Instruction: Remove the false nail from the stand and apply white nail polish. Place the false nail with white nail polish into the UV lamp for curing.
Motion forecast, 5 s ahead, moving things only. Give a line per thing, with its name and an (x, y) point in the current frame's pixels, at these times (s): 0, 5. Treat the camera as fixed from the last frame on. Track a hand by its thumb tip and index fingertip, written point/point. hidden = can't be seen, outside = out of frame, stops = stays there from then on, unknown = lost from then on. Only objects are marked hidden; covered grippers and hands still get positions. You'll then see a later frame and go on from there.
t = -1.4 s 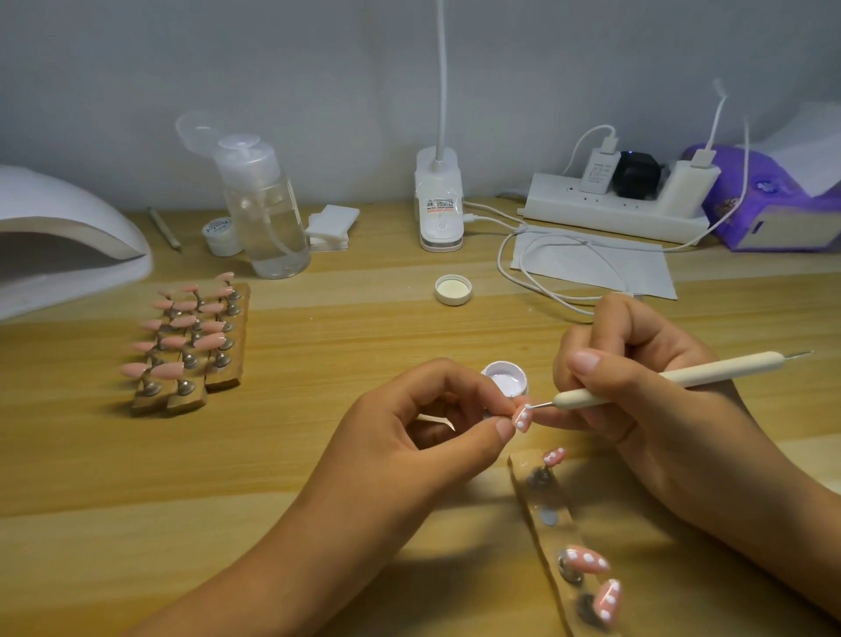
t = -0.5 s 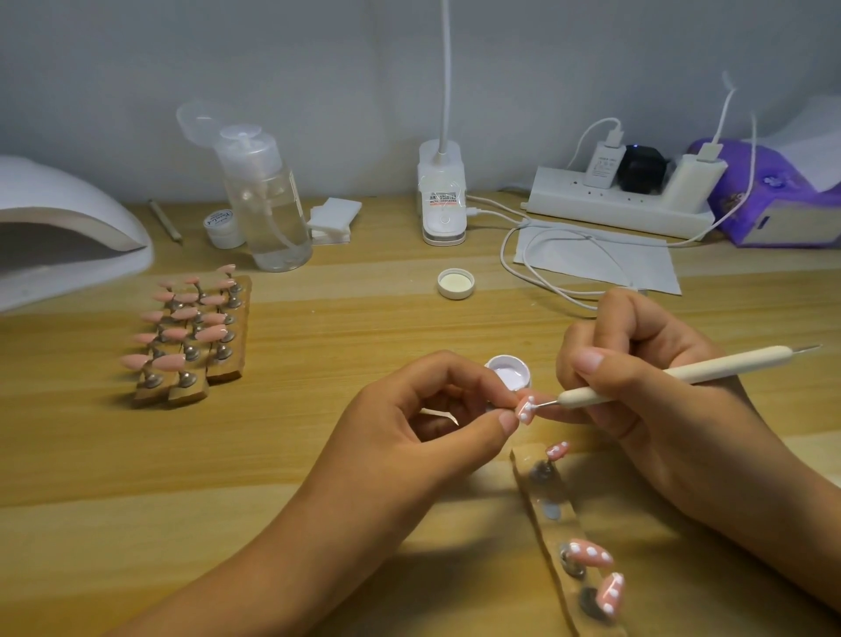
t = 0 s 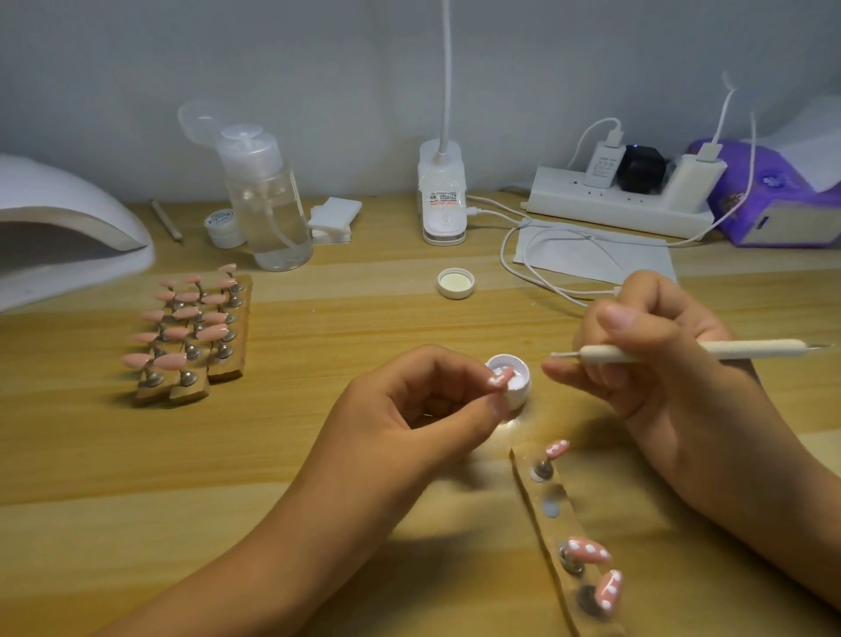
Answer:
cream dotting tool: (691, 351) (563, 363)

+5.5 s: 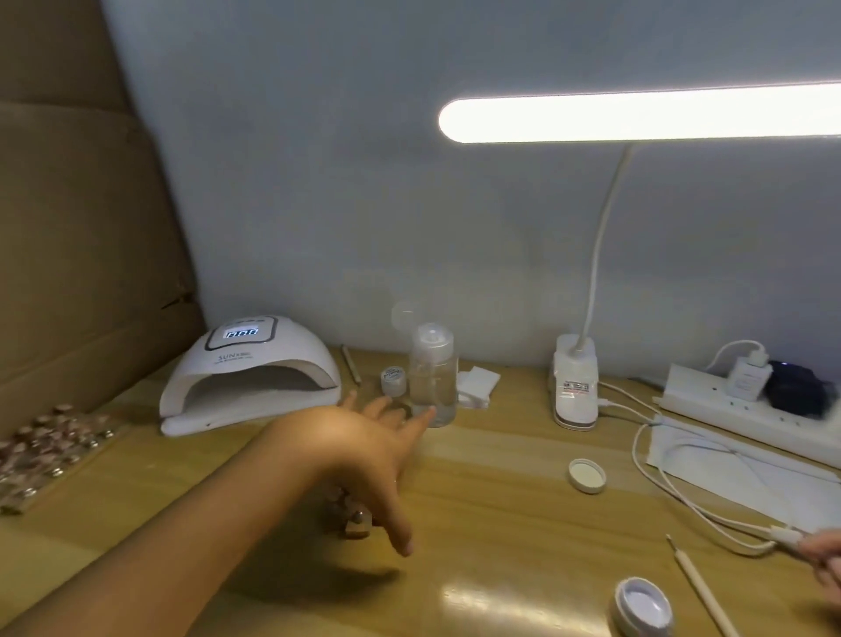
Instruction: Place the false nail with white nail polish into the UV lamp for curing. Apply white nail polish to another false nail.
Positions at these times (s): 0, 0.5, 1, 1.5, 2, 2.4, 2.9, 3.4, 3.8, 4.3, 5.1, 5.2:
cream dotting tool: (707, 595) (707, 595) (707, 595) outside (839, 608) (832, 601) (807, 604) (804, 602) outside (749, 529) (747, 540) (803, 549)
wooden stand with pink nails: (359, 517) (378, 488) (409, 520) (464, 608) outside outside outside outside outside stops
small pink false nail: hidden hidden hidden hidden outside outside outside outside (655, 591) (617, 548) stops

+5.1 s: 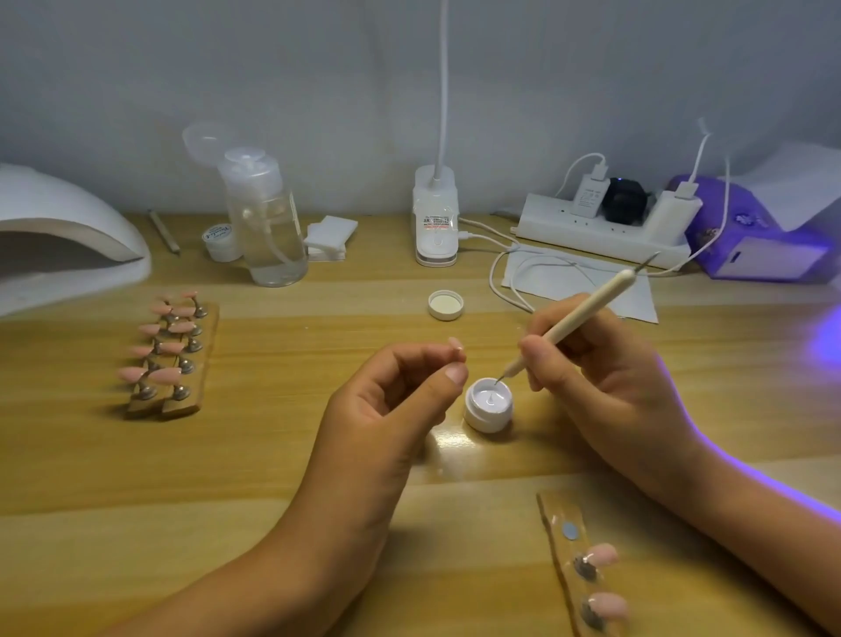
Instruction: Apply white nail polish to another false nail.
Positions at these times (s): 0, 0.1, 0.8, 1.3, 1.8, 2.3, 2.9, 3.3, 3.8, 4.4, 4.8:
cream dotting tool: (576, 319) (618, 313) (648, 361) (639, 367) (635, 369) (633, 370) (631, 369) (627, 367) (587, 332) (558, 339) (581, 337)
small pink false nail: (456, 345) (459, 346) (516, 393) (517, 398) (516, 398) (516, 398) (515, 398) (516, 398) (468, 358) stops
left hand: (470, 379)/(463, 349) (461, 375)/(467, 351) (518, 422)/(515, 415) (518, 422)/(517, 417) (513, 424)/(518, 419) (515, 422)/(513, 421) (511, 421)/(519, 419) (523, 425)/(520, 419) (476, 381)/(484, 365) (468, 388)/(475, 365) (471, 383)/(476, 360)
right hand: (517, 348)/(520, 349) (540, 336)/(551, 335) (569, 330)/(607, 367) (561, 345)/(602, 374) (556, 347)/(601, 371) (557, 347)/(597, 374) (546, 348)/(597, 371) (549, 346)/(594, 367) (516, 361)/(502, 365) (506, 374)/(493, 380) (512, 368)/(498, 369)

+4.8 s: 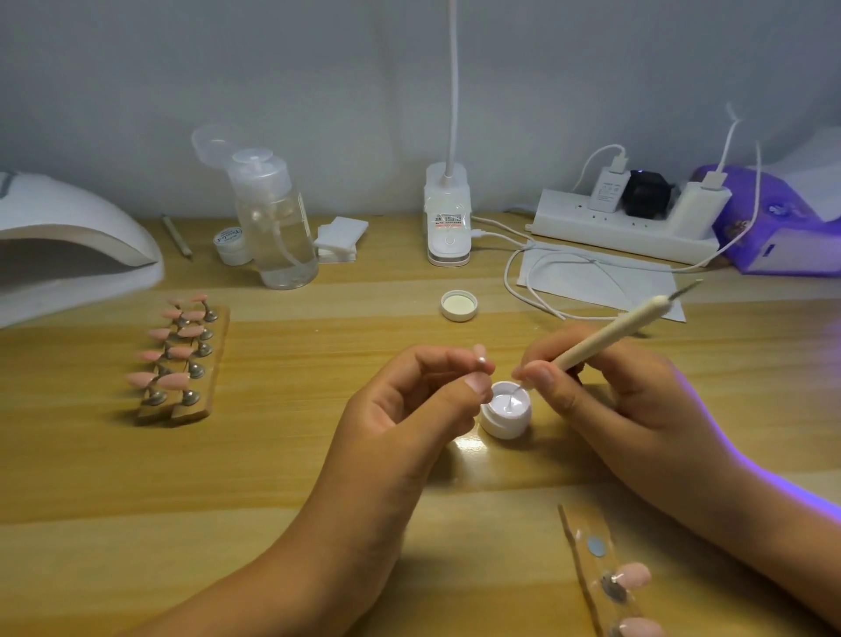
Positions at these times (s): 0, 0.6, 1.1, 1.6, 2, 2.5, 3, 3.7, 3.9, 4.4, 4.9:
cream dotting tool: (605, 338) (694, 339) (688, 372) (684, 375) (683, 375) (680, 375) (679, 375) (677, 375) (677, 376) (676, 373) (669, 296)
small pink false nail: (481, 355) (526, 394) (542, 409) (543, 412) (545, 413) (544, 412) (544, 413) (546, 414) (546, 415) (546, 414) (506, 375)
left hand: (486, 388)/(490, 362) (540, 431)/(537, 408) (551, 438)/(545, 430) (553, 442)/(548, 432) (551, 442)/(547, 430) (550, 444)/(545, 433) (551, 446)/(547, 434) (551, 445)/(546, 435) (551, 445)/(546, 435) (558, 447)/(544, 439) (529, 408)/(517, 391)
right hand: (529, 370)/(514, 372) (604, 348)/(632, 353) (584, 354)/(634, 379) (581, 359)/(626, 378) (579, 361)/(627, 378) (576, 361)/(625, 380) (577, 365)/(620, 381) (574, 363)/(619, 381) (575, 365)/(620, 383) (580, 360)/(624, 381) (595, 313)/(568, 304)

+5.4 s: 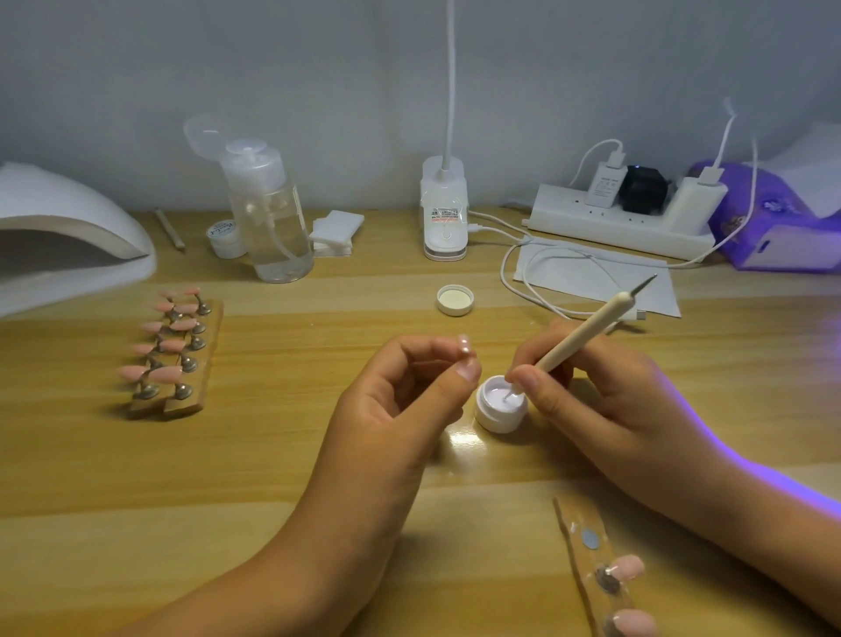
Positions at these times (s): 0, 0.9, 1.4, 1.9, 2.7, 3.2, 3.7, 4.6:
cream dotting tool: (578, 338) (688, 358) (671, 361) (672, 360) (669, 361) (669, 362) (669, 362) (681, 351)
small pink false nail: (465, 347) (542, 417) (544, 418) (544, 418) (543, 419) (543, 419) (543, 419) (539, 410)
left hand: (477, 372)/(476, 352) (557, 443)/(545, 437) (553, 445)/(545, 440) (552, 445)/(544, 438) (556, 446)/(543, 437) (556, 444)/(544, 439) (547, 443)/(545, 440) (543, 434)/(542, 424)
right hand: (517, 372)/(511, 378) (587, 331)/(622, 362) (580, 341)/(626, 371) (581, 341)/(626, 371) (579, 344)/(618, 370) (577, 342)/(617, 372) (581, 347)/(622, 371) (591, 314)/(606, 343)

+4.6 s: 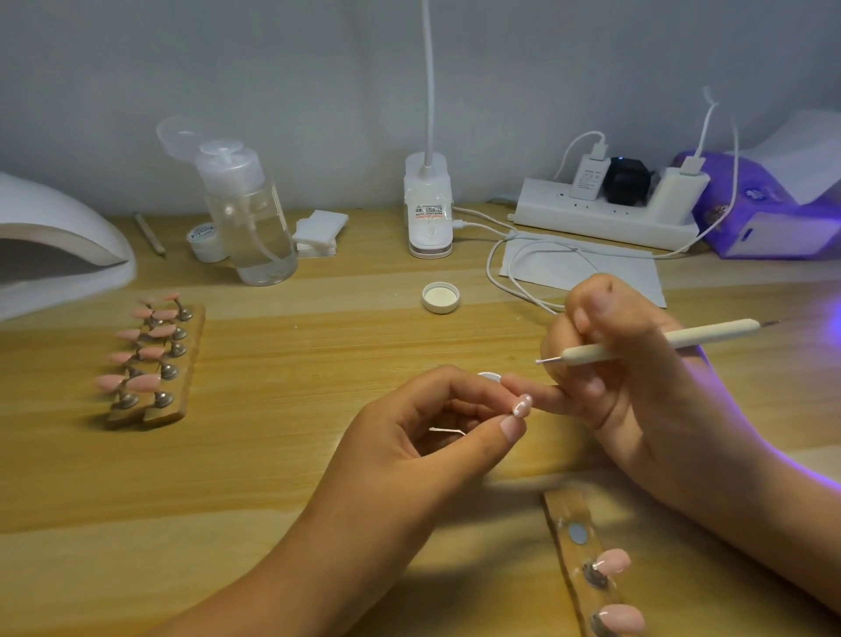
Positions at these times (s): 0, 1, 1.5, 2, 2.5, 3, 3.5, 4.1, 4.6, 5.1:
cream dotting tool: (660, 341) (653, 357) (654, 357) (663, 339) (665, 330) (667, 330) (632, 313) (581, 313) (559, 328) (556, 333)
wooden stand with pink nails: (589, 567) (589, 567) (589, 567) (589, 567) (611, 614) (560, 585) (559, 573) stops
small pink false nail: (522, 406) (517, 401) (519, 400) (547, 434) (598, 522) (550, 487) stops
plain pink false nail: (612, 562) (612, 562) (612, 562) (612, 562) (612, 562) (612, 562) (568, 524) (513, 456) (443, 357) (458, 353)
left hand: (526, 430)/(525, 420) (524, 432)/(528, 417) (522, 433)/(526, 417) (555, 473)/(559, 448) (618, 543)/(604, 508) (552, 509)/(562, 472) (551, 536)/(557, 525) (535, 506)/(514, 491) (463, 392)/(465, 363) (470, 386)/(474, 363)
right hand: (570, 307)/(586, 336) (553, 347)/(597, 366) (554, 346)/(597, 365) (557, 315)/(604, 344) (565, 293)/(606, 325) (571, 285)/(601, 326) (552, 308)/(535, 297) (522, 333)/(511, 351) (503, 359)/(491, 377) (501, 363)/(490, 380)

